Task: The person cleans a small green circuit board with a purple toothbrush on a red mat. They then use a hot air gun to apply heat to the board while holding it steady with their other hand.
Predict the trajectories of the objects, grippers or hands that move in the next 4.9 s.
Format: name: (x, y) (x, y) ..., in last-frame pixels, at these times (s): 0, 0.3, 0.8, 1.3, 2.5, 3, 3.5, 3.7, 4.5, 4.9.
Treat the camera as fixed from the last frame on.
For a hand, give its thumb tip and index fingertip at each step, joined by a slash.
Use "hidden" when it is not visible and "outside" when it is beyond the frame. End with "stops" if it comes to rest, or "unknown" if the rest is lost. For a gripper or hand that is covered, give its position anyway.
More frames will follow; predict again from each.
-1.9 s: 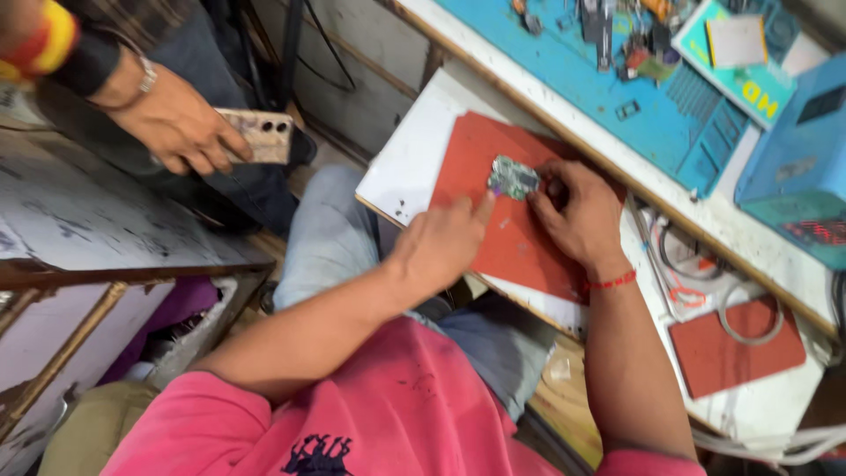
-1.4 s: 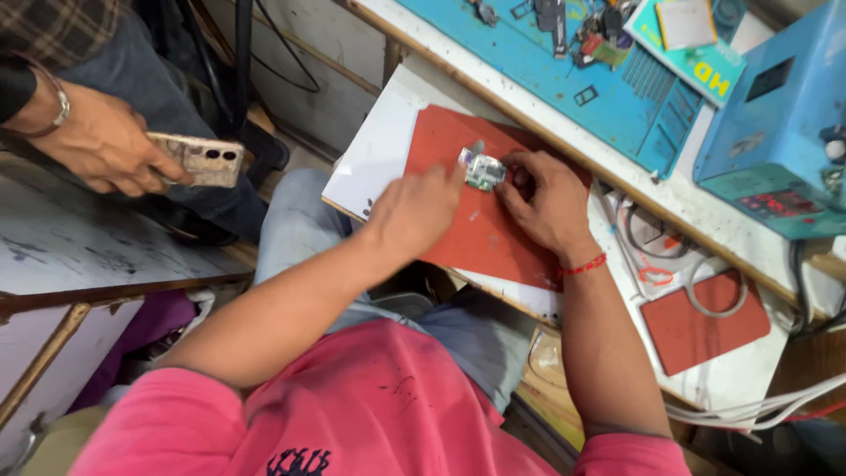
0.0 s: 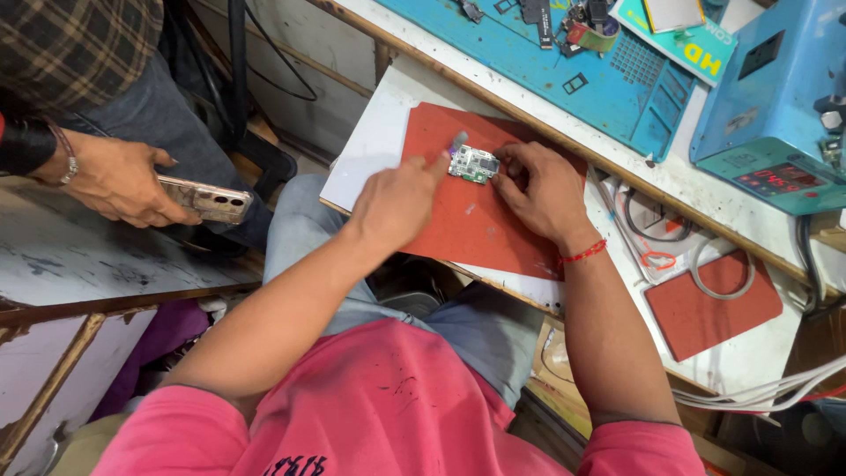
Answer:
purple toothbrush: (449, 153) (458, 156) (479, 176) (454, 164) (477, 170) (472, 181) (466, 173) (477, 181) (481, 178) (463, 161)
left hand: (426, 189)/(446, 159) (435, 188)/(454, 163) (448, 204)/(467, 173) (434, 195)/(447, 169) (442, 195)/(463, 165) (436, 204)/(458, 174) (432, 196)/(456, 162) (436, 197)/(459, 166) (456, 204)/(473, 170) (435, 203)/(456, 170)
right hand: (501, 181)/(503, 159) (500, 181)/(503, 160) (499, 178)/(501, 155) (497, 179)/(501, 158) (503, 166)/(507, 140) (497, 174)/(500, 153) (503, 177)/(507, 155) (502, 180)/(506, 158) (498, 178)/(510, 152) (500, 183)/(508, 166)

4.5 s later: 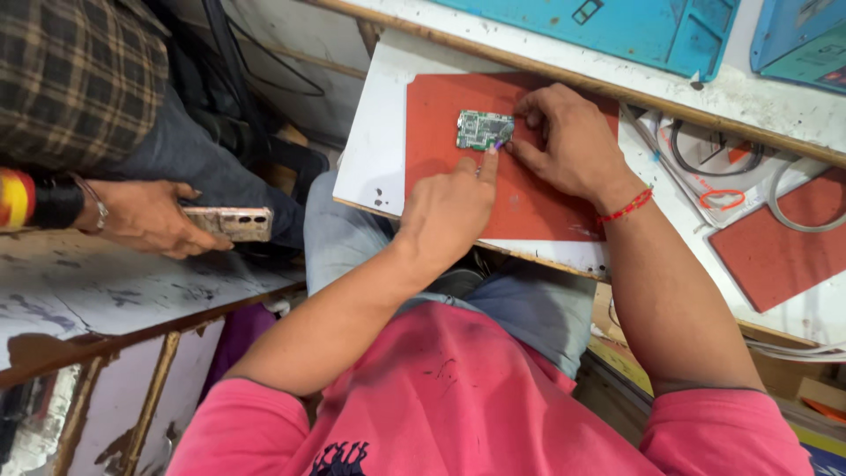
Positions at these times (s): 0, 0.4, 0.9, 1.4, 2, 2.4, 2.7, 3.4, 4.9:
purple toothbrush: (496, 145) (472, 132) (461, 127) (464, 140) (439, 150) (544, 126) (500, 143) (538, 132) (500, 144)
left hand: (475, 180)/(486, 139) (450, 185)/(466, 143) (445, 180)/(460, 140) (442, 183)/(459, 142) (425, 147)/(447, 122) (468, 150)/(452, 100) (476, 148)/(453, 103) (483, 144)/(463, 104) (482, 153)/(461, 119)
right hand: (516, 140)/(523, 108) (519, 146)/(525, 124) (515, 143)/(519, 119) (511, 147)/(514, 124) (459, 188)/(456, 174) (556, 173)/(554, 133) (525, 181)/(510, 148) (554, 194)/(536, 149) (535, 170)/(509, 136)

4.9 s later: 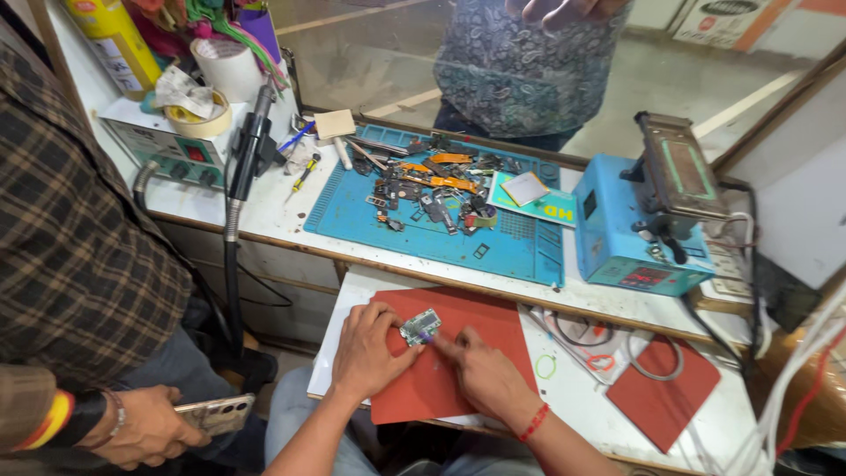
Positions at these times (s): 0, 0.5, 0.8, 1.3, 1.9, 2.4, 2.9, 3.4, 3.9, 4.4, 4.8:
purple toothbrush: (431, 340) (426, 341) (439, 323) (442, 320) (392, 244) (441, 311) (441, 316) (431, 329) (429, 315) (419, 344) (429, 345)
right hand: (460, 359)/(437, 333) (449, 367)/(431, 339) (461, 350)/(442, 323) (465, 353)/(446, 326) (438, 309)/(413, 261) (459, 334)/(441, 307) (467, 356)/(445, 330) (463, 349)/(439, 322) (452, 346)/(434, 324) (460, 361)/(432, 337) (473, 365)/(443, 338)

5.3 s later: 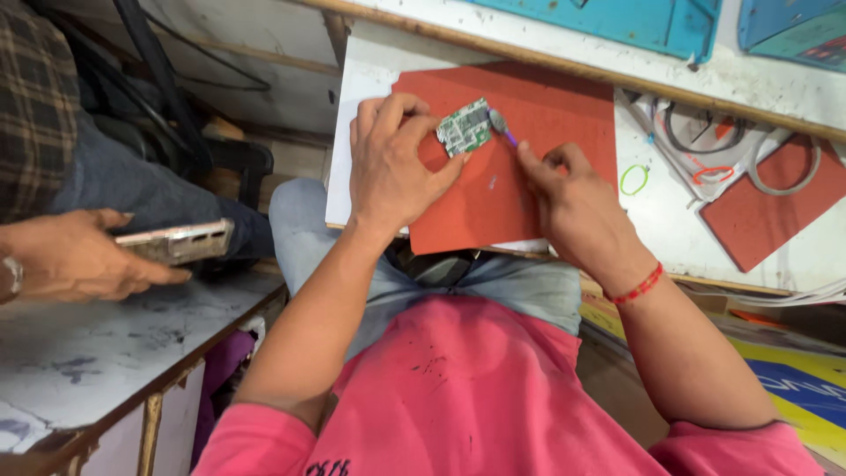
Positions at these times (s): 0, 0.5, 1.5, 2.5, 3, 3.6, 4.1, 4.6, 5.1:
purple toothbrush: (510, 138) (471, 166) (494, 131) (475, 147) (468, 146) (469, 141) (470, 144) (476, 150) (494, 139)
small green circuit board: (464, 128) (468, 141) (466, 139) (459, 136) (457, 133) (458, 129) (464, 128) (464, 127) (473, 147)
left hand: (459, 158)/(441, 133) (462, 175)/(443, 146) (459, 174)/(436, 138) (451, 169)/(424, 134) (451, 166)/(425, 130) (450, 162)/(426, 125) (455, 165)/(428, 127) (455, 165)/(429, 123) (465, 177)/(442, 139)
right hand: (535, 181)/(516, 141) (519, 195)/(485, 159) (525, 194)/(495, 154) (515, 182)/(489, 143) (512, 178)/(486, 136) (505, 183)/(482, 147) (503, 180)/(483, 142) (521, 187)/(491, 149) (530, 182)/(504, 144)

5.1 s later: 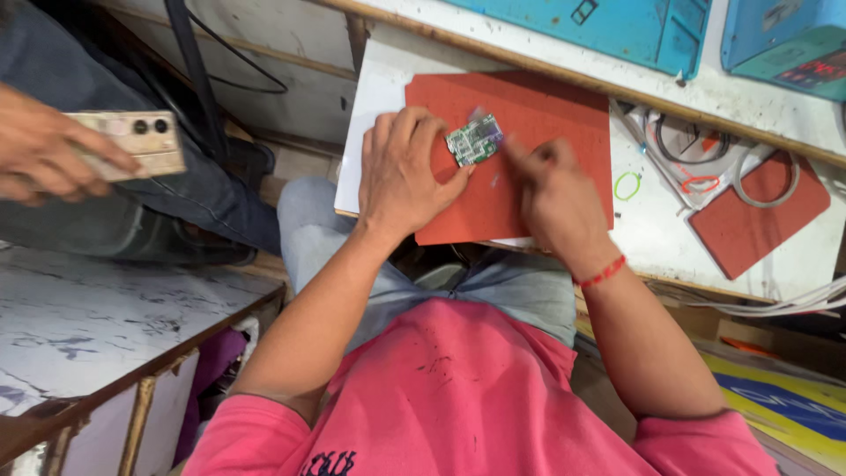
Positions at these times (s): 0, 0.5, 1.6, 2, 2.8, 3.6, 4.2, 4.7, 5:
purple toothbrush: (496, 136) (501, 131) (486, 136) (493, 131) (482, 147) (502, 104) (482, 148) (486, 149) (500, 131)
small green circuit board: (475, 140) (474, 141) (479, 116) (477, 124) (482, 122) stops
left hand: (465, 169)/(446, 130) (468, 170)/(449, 137) (467, 148)/(448, 110) (467, 151)/(447, 112) (469, 152)/(449, 113) stops
right hand: (528, 181)/(505, 142) (536, 168)/(513, 134) (526, 176)/(497, 135) (523, 171)/(493, 136) (528, 187)/(497, 153) (524, 152)/(507, 119) (521, 184)/(489, 150) (525, 184)/(495, 150) (541, 175)/(511, 137)

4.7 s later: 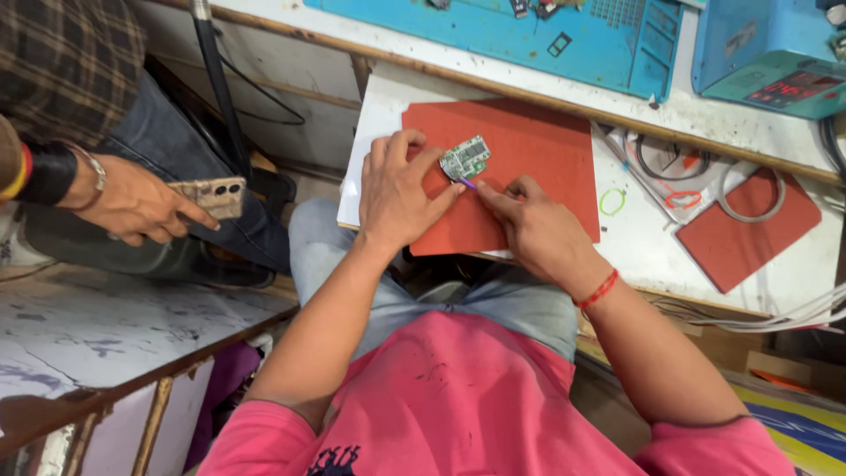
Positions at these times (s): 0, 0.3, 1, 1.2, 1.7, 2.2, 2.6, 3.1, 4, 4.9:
purple toothbrush: (468, 184) (480, 168) (470, 174) (463, 180) (467, 175) (481, 156) (476, 175) (470, 170) (477, 175) (530, 119)
small green circuit board: (465, 159) (463, 155) (464, 153) (464, 155) (462, 155) (463, 152) (465, 155) (464, 154) (464, 155) (442, 147)
left hand: (458, 187)/(440, 151) (456, 190)/(438, 155) (456, 185)/(433, 155) (457, 184)/(436, 154) (454, 189)/(434, 158) (455, 190)/(437, 159) (455, 187)/(436, 158) (455, 185)/(431, 149) (456, 185)/(438, 154) outside
right hand: (506, 215)/(476, 184) (520, 206)/(491, 172) (513, 211)/(482, 179) (502, 212)/(474, 182) (512, 213)/(480, 180) (514, 191)/(491, 159) (512, 211)/(484, 181) (506, 200)/(479, 171) (523, 203)/(490, 179) (542, 142)/(545, 118)

